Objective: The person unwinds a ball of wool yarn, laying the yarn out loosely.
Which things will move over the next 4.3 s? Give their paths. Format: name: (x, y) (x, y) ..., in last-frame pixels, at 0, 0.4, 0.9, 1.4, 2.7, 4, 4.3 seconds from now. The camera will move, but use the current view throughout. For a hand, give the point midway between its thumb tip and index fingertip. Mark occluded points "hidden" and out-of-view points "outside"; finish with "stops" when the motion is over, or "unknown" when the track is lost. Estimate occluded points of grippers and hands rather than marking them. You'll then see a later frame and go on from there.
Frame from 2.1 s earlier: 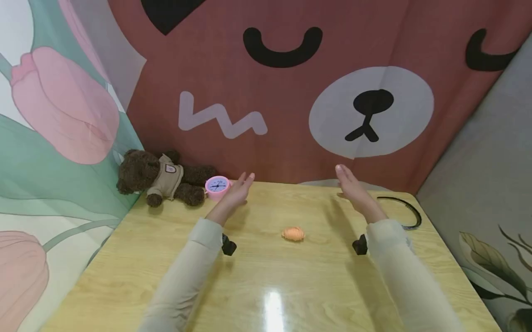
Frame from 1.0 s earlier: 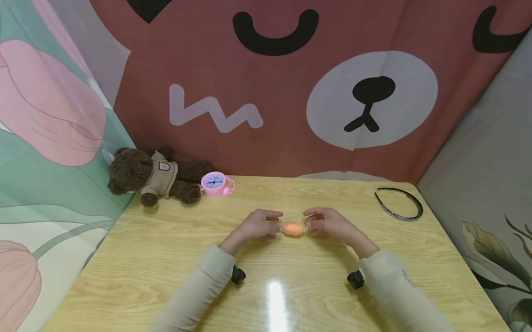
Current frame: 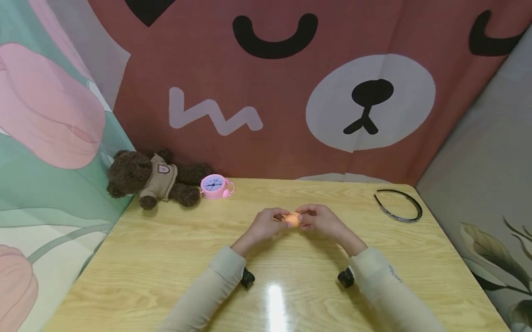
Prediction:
orange ball of yarn: (293, 219) (289, 200) (286, 193) (285, 192) (280, 198) (266, 192) (271, 195)
left hand: (294, 219) (290, 202) (289, 192) (290, 191) (284, 193) (269, 187) (275, 189)
right hand: (300, 214) (299, 197) (295, 190) (295, 190) (318, 187) (368, 183) (366, 183)

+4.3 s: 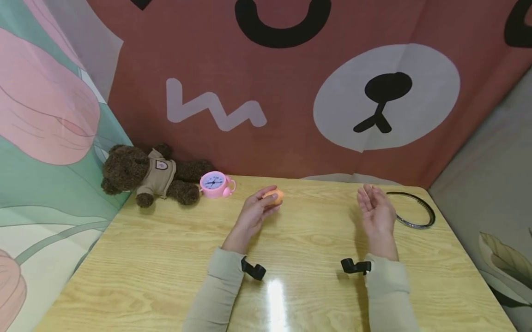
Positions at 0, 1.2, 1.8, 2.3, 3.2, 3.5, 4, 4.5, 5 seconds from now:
orange ball of yarn: (274, 196) (291, 200) (283, 197) (285, 203) (273, 193) (279, 194) stops
left hand: (278, 190) (294, 195) (286, 192) (289, 197) (277, 188) (280, 188) stops
right hand: (376, 186) (300, 209) (319, 191) (338, 185) (351, 182) (319, 188) (295, 205) (290, 212) (312, 200)

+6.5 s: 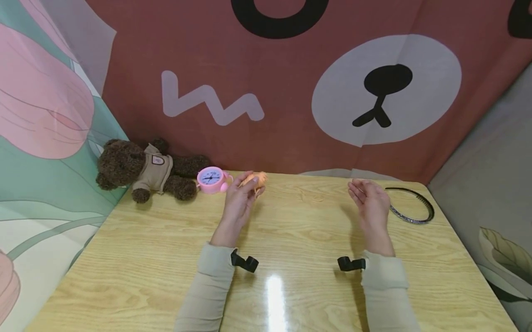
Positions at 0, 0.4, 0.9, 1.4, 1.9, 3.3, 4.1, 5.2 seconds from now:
orange ball of yarn: (255, 180) (271, 185) (279, 186) (269, 187) (268, 190) (252, 182) (252, 183) (256, 179)
left hand: (258, 175) (272, 180) (281, 183) (272, 179) (273, 178) (251, 170) (253, 172) (258, 176)
right hand: (363, 179) (310, 187) (277, 204) (304, 190) (327, 182) (371, 175) (404, 179) (418, 186)

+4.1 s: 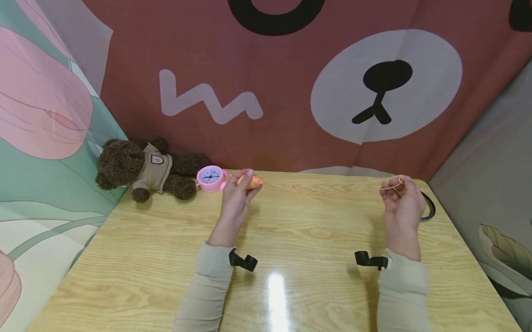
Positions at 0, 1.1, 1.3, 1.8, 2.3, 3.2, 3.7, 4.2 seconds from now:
orange ball of yarn: (251, 182) (255, 177) (258, 178) (273, 185) (271, 184) (259, 181) (254, 178) (261, 181)
left hand: (252, 171) (257, 174) (261, 175) (275, 182) (279, 182) (268, 176) (262, 173) (268, 175)
right hand: (405, 176) (418, 183) (405, 179) (290, 194) (293, 195) (368, 170) (407, 173) (364, 172)

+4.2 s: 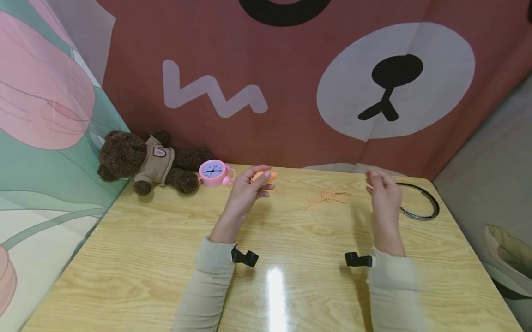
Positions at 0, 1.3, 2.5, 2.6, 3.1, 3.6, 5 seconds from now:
orange ball of yarn: (265, 177) (275, 177) (260, 169) (258, 170) (252, 173) (246, 171) (278, 186)
left hand: (272, 171) (279, 173) (261, 165) (262, 164) (253, 163) (251, 161) (287, 178)
right hand: (370, 170) (317, 178) (374, 168) (375, 168) (382, 169) (389, 170) (313, 182)

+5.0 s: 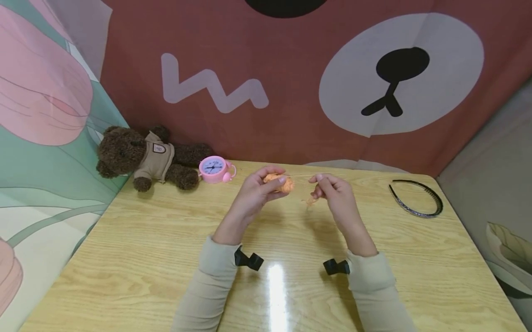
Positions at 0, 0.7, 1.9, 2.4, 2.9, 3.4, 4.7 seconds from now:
orange ball of yarn: (279, 184) (271, 173) (270, 173) (263, 177) (254, 167) (245, 161) (287, 186)
left hand: (288, 175) (272, 165) (271, 167) (269, 170) (254, 160) (245, 155) (291, 178)
right hand: (315, 179) (342, 170) (383, 164) (398, 164) (393, 166) (394, 169) (297, 192)

